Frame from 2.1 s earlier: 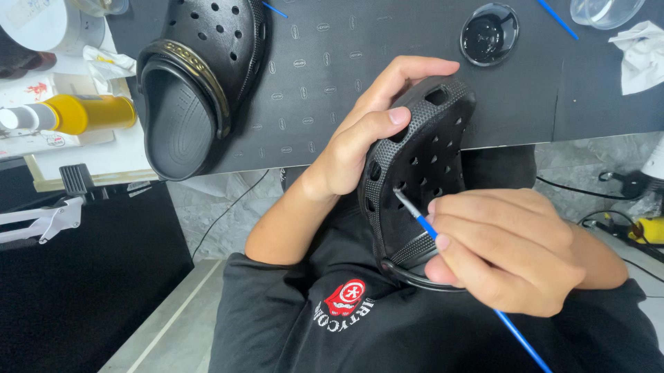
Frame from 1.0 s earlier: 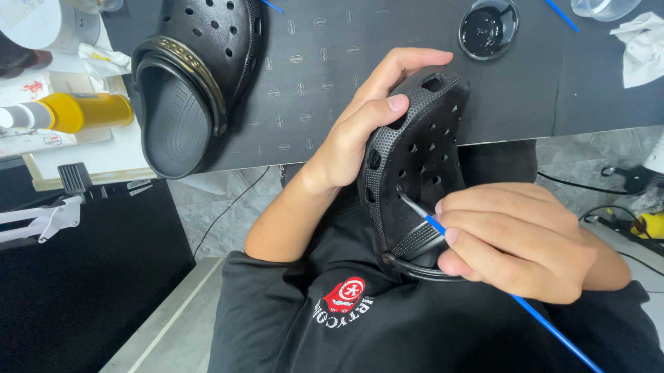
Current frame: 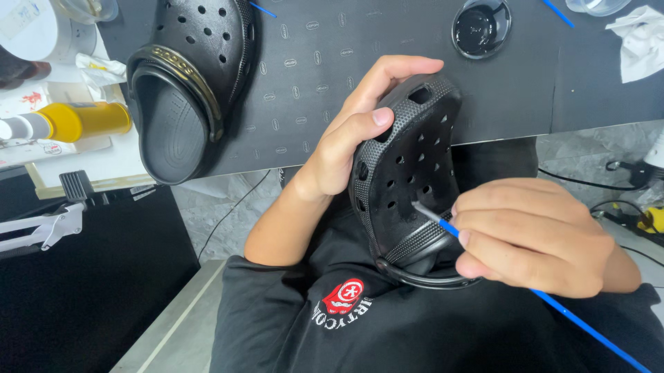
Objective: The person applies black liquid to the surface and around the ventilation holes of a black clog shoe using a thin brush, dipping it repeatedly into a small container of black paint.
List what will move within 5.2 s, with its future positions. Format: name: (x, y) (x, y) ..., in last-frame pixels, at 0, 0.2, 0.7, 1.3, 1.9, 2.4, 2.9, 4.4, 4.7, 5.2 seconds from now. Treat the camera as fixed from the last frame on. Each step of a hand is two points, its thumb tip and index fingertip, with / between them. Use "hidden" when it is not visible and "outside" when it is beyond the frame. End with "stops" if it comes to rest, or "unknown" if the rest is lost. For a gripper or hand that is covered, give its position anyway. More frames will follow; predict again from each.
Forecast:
thin blue paintbrush: (516, 278) (532, 266) (539, 201) (505, 278) (496, 272) (529, 219) (494, 240) (476, 261) (506, 185) (483, 257)
right hand: (457, 277)/(472, 236) (467, 271)/(478, 228) (479, 198)/(481, 178) (447, 259)/(471, 228) (433, 250)/(454, 221) (473, 203)/(474, 183) (445, 221)/(457, 197) (415, 250)/(435, 220) (450, 181)/(454, 169) (430, 255)/(445, 223)

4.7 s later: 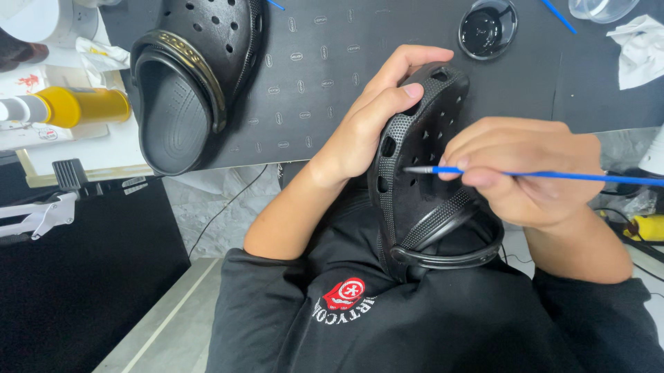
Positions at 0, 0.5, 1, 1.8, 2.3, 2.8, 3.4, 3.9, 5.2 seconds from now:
thin blue paintbrush: (524, 174) (498, 247) (566, 182) (550, 230) (586, 205) (534, 233) (534, 257) (504, 267) (567, 251)
left hand: (413, 91)/(444, 65) (409, 91)/(444, 63) (387, 91)/(444, 62) (391, 95)/(446, 65) (394, 97)/(448, 69) (402, 98)/(449, 70) (408, 102)/(453, 70) (409, 102)/(452, 67) (400, 91)/(449, 56)
right hand: (468, 170)/(470, 159) (444, 245)/(460, 213) (527, 173)/(516, 146) (497, 219)/(499, 183) (524, 196)/(523, 156) (477, 223)/(492, 188) (468, 241)/(491, 202) (444, 251)/(468, 214) (526, 255)/(511, 216)

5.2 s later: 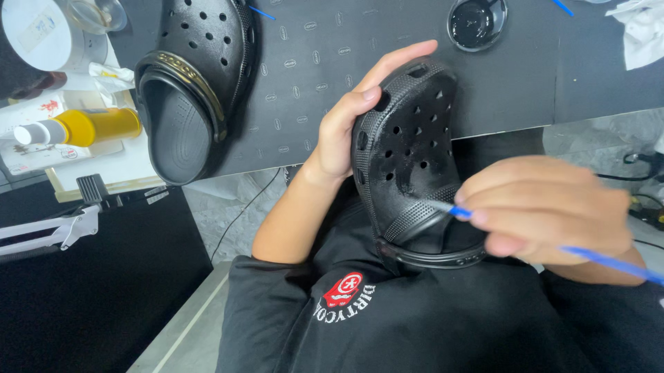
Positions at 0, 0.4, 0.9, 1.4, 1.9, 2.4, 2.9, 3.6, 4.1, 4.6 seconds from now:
black clog with plain black strap: (410, 163) (402, 160) (394, 162) (385, 168) (374, 173) (373, 172) (370, 176) (374, 176) (378, 179) (380, 173)
thin blue paintbrush: (539, 240) (566, 179) (564, 238) (541, 223) (546, 236) (555, 183) (555, 232) (541, 203) (544, 209) (547, 215)
left hand: (372, 94)/(425, 55) (344, 100)/(399, 45) (323, 106)/(380, 32) (309, 112)/(373, 37) (300, 112)/(365, 38) (300, 116)/(363, 46) (295, 113)/(359, 42) (305, 113)/(355, 45) (306, 117)/(367, 45) (302, 93)/(381, 46)
right hand: (497, 246)/(486, 208) (555, 179)/(527, 161) (508, 246)/(499, 200) (506, 241)/(480, 199) (496, 241)/(475, 208) (499, 197)/(478, 184) (500, 243)/(477, 214) (496, 205)/(481, 171) (492, 215)/(486, 173) (507, 224)/(503, 180)

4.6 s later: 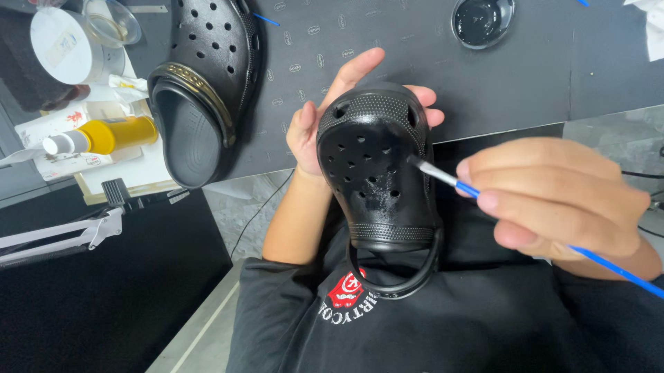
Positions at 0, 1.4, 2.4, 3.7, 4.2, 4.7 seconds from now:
black clog with plain black strap: (378, 179) (381, 177) (393, 176) (398, 174) stops
thin blue paintbrush: (534, 228) (545, 221) (548, 174) (526, 223) (533, 229) (552, 231)
left hand: (300, 103)/(377, 54) (314, 100)/(379, 51) (334, 105)/(403, 59) (345, 101)/(407, 56) stops
right hand: (494, 236)/(492, 191) (497, 230)/(492, 185) (509, 171)/(495, 142) (477, 207)/(487, 168) (476, 212)/(480, 171) (493, 230)/(489, 185)

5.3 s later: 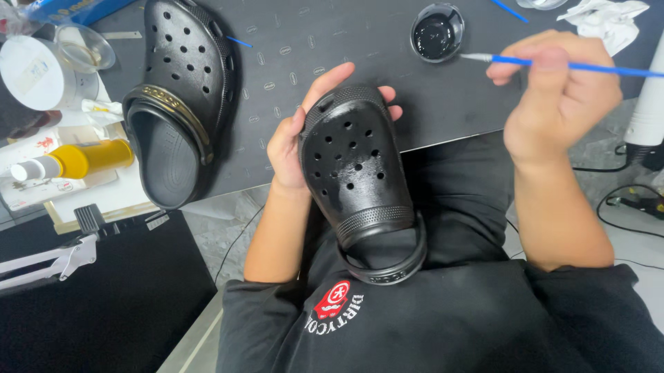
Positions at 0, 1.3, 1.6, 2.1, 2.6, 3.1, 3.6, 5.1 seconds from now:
black clog with plain black strap: (359, 176) (354, 176) (352, 181) (350, 187) (344, 193) stops
thin blue paintbrush: (565, 65) (518, 194) (488, 253) (497, 242) (499, 230) (499, 205) (488, 220) (488, 196)
left hand: (297, 109)/(351, 60) (289, 109)/(345, 58) (288, 117)/(345, 70) (284, 128)/(340, 74) (272, 130)/(328, 82) (274, 129)/(326, 83) (273, 123)/(324, 78) (270, 127)/(319, 83)
right hand: (545, 50)/(531, 49) (506, 197)/(495, 172) (456, 261)/(450, 222) (476, 255)/(457, 220) (479, 244)/(456, 217) (485, 218)/(461, 194) (453, 234)/(439, 205) (436, 218)/(436, 215)

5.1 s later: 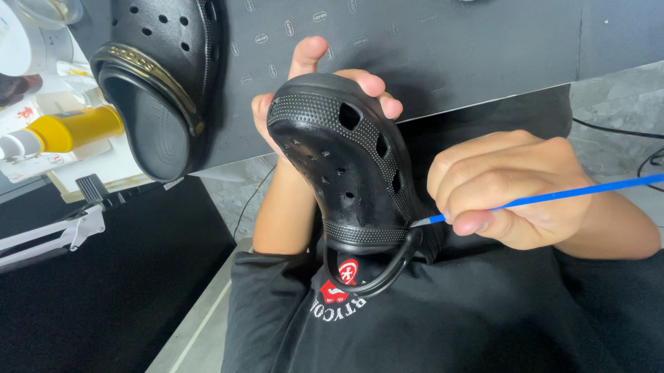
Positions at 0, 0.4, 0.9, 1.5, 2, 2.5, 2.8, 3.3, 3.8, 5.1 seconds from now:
black clog with plain black strap: (348, 176) (348, 176) (349, 177) (350, 175) (358, 171) (371, 167) (372, 162) (372, 160) (374, 158) (391, 193)
thin blue paintbrush: (533, 200) (524, 204) (506, 199) (517, 206) (538, 236) (547, 208) (542, 185) (541, 160) (540, 266) (539, 279)
left hand: (262, 94)/(319, 35) (262, 94)/(322, 35) (262, 96)/(323, 36) (263, 97)/(326, 33) (277, 96)/(349, 51) (295, 77)/(363, 60) (295, 73)/(362, 55) (297, 71)/(371, 52) (307, 74)/(382, 45) (344, 118)/(399, 76)
right hand: (460, 226)/(461, 216) (450, 230)/(451, 215) (436, 229)/(447, 217) (455, 231)/(445, 209) (484, 280)/(451, 221) (488, 237)/(468, 206) (509, 204)/(475, 171) (518, 176)/(492, 136) (485, 268)/(494, 219) (499, 272)/(495, 229)

